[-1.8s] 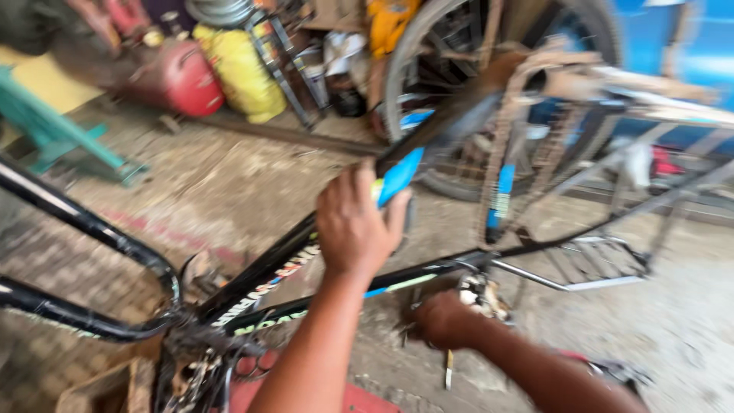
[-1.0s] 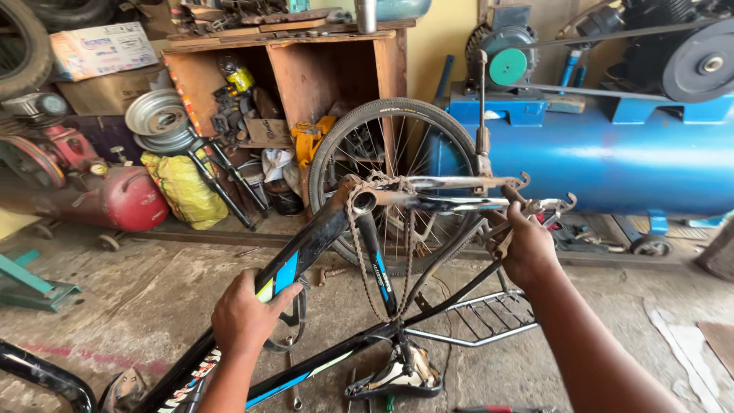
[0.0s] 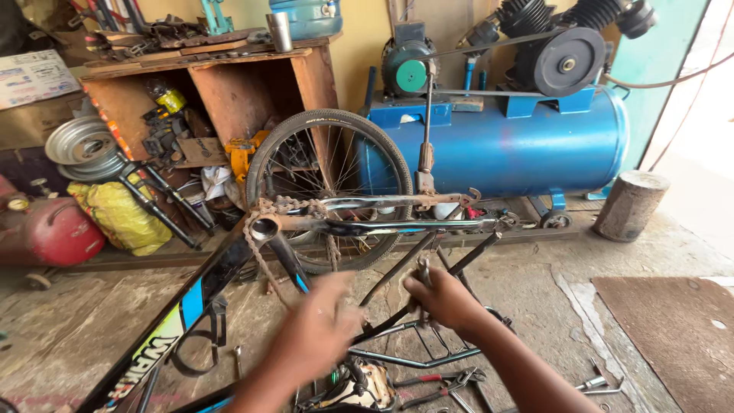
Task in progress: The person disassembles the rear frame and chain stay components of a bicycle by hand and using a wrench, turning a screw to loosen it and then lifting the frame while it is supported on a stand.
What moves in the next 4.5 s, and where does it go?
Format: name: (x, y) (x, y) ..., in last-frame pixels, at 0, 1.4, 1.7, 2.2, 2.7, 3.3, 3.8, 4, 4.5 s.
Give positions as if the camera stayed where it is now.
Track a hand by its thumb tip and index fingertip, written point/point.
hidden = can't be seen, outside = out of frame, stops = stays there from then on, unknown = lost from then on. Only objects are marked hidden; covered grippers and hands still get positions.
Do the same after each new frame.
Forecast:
black bicycle frame: (289, 225) (289, 225) (289, 225) (289, 225) (289, 225) (289, 225) (289, 225) (289, 225) (304, 229)
small steel open-end wrench: (423, 281) (404, 279) (403, 275) (428, 238) (428, 233) (426, 229) (419, 233) (426, 231) (421, 234)
left hand: (353, 315)/(342, 278) (418, 236)/(424, 240) (412, 229)/(419, 229) (411, 232)/(413, 230) (408, 231)/(405, 225) (409, 227)/(409, 223) (411, 228)/(412, 228) (411, 230)/(413, 232) (420, 211)/(422, 236)
right hand: (406, 279)/(408, 292) (405, 283)/(405, 279) (406, 281)/(407, 278) (427, 241)/(424, 241) (428, 232)/(420, 236) (426, 232)/(419, 238) (423, 232)/(416, 232) stops

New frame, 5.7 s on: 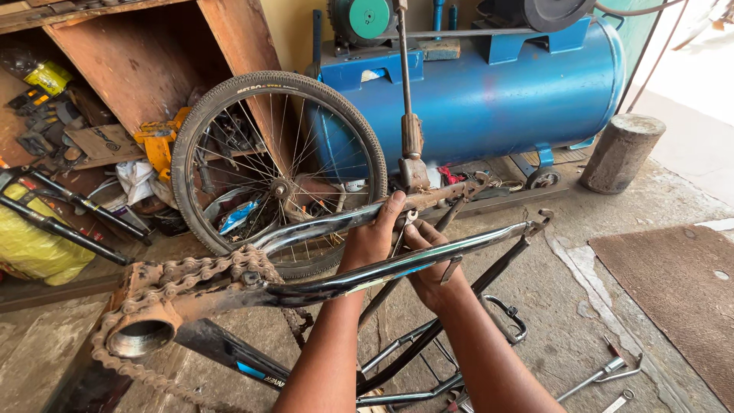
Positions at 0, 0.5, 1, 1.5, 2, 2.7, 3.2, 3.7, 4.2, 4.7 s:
small steel open-end wrench: (403, 232) (407, 231) (412, 228) (416, 221) (403, 228) (407, 229) (406, 226) (409, 228) (420, 223) (419, 220)
right hand: (409, 225)/(397, 225) (412, 234)/(398, 233) (413, 228)/(406, 225) (423, 222)/(422, 213) (411, 223)/(400, 219) (410, 227)/(404, 228) (413, 226)/(401, 221) (415, 232)/(401, 225) (425, 227)/(419, 217) (423, 225)/(422, 214)

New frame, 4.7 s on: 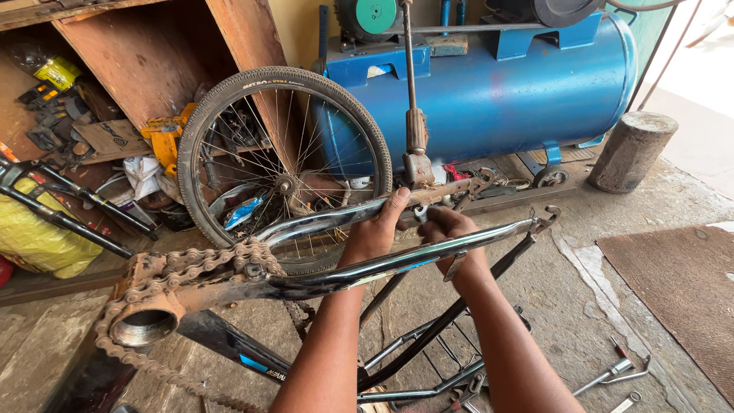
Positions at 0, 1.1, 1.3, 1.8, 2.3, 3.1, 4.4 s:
black bicycle frame: (212, 295) (207, 295) (205, 295) (207, 295) (214, 300) (199, 307) (199, 307)
small steel open-end wrench: (423, 218) (410, 225) (427, 216) (419, 217) (450, 219) stops
left hand: (404, 189)/(411, 207) (399, 188)/(408, 202) (400, 190)/(408, 204) (402, 189)/(410, 202) (387, 204)/(398, 214) (404, 190)/(411, 194) (404, 189)/(408, 198)
right hand: (427, 223)/(426, 212) (413, 225)/(405, 220) (435, 223)/(429, 214) (414, 224)/(413, 214) (414, 214)/(422, 219) (413, 209)/(418, 212) (413, 210)/(416, 211)

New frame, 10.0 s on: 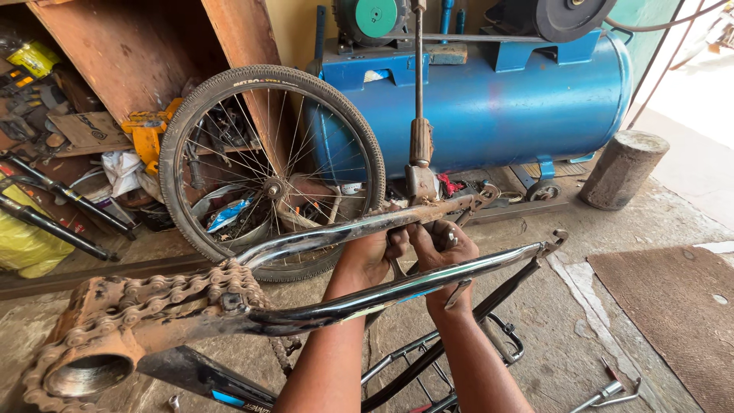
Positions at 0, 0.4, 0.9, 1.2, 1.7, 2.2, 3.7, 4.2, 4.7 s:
black bicycle frame: (175, 332) (175, 332) (188, 325) (178, 327) (189, 314) (180, 403) stops
small steel open-end wrench: (450, 239) (464, 238) (463, 231) (465, 238) (478, 230) (492, 295) (476, 375) (462, 389) (539, 328)
longer steel open-end wrench: (397, 270) hidden hidden hidden hidden (380, 320) (411, 377) (420, 381) (416, 381)
left hand: (396, 209)/(401, 216) (397, 226)/(399, 232) (412, 210)/(413, 224) (406, 206)/(407, 214) (408, 201)/(402, 235) (377, 294)/(383, 281) (424, 334)/(441, 323) (424, 327)/(448, 328) (456, 337)/(455, 333)
right hand: (415, 224)/(417, 232) (428, 233)/(431, 223) (426, 235)/(423, 224) (438, 219)/(438, 222) (439, 220)/(442, 221) (463, 297)/(462, 314) (445, 365)/(439, 339) (445, 381)/(430, 343) (473, 343)/(464, 328)

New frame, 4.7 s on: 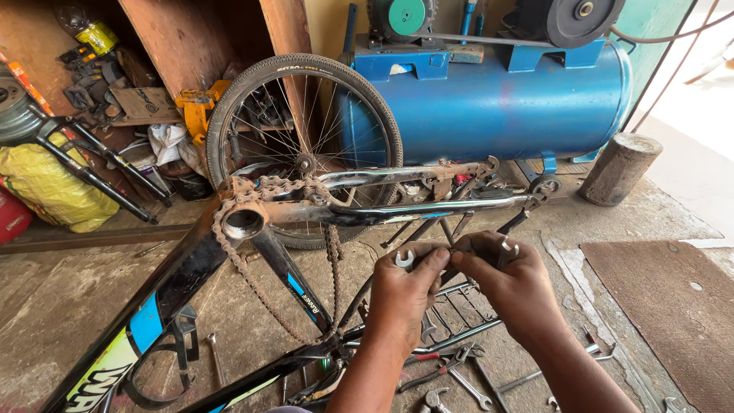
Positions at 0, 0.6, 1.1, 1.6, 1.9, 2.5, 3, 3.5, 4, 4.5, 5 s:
small steel open-end wrench: (508, 248) (514, 250) (514, 251) (509, 257) (502, 256) (503, 257) (457, 260) (424, 243) (445, 239) (403, 256) outside
longer steel open-end wrench: (414, 287) (418, 285) (399, 276) (402, 276) (401, 273) (403, 273) (415, 312) (396, 289) hidden hidden hidden
small rusty bolt: (452, 250) (455, 243) (443, 237) (446, 245) (448, 246) (451, 248) hidden hidden hidden hidden outside
left hand: (446, 254)/(446, 254) (453, 251)/(453, 234) (432, 242)/(430, 227) (435, 242)/(437, 242) (438, 249)/(441, 235) (445, 252)/(448, 239) (398, 255)/(406, 252) (410, 218)/(413, 221) (420, 238)/(412, 236) (358, 267)/(357, 261) outside
right hand: (459, 259)/(453, 251) (460, 254)/(455, 238) (457, 256)/(457, 237) (457, 256)/(454, 240) (461, 243)/(460, 244) (463, 245)/(458, 247) (458, 266)/(454, 259) (421, 250)/(418, 250) (435, 239)/(430, 251) (387, 244)/(397, 279) outside

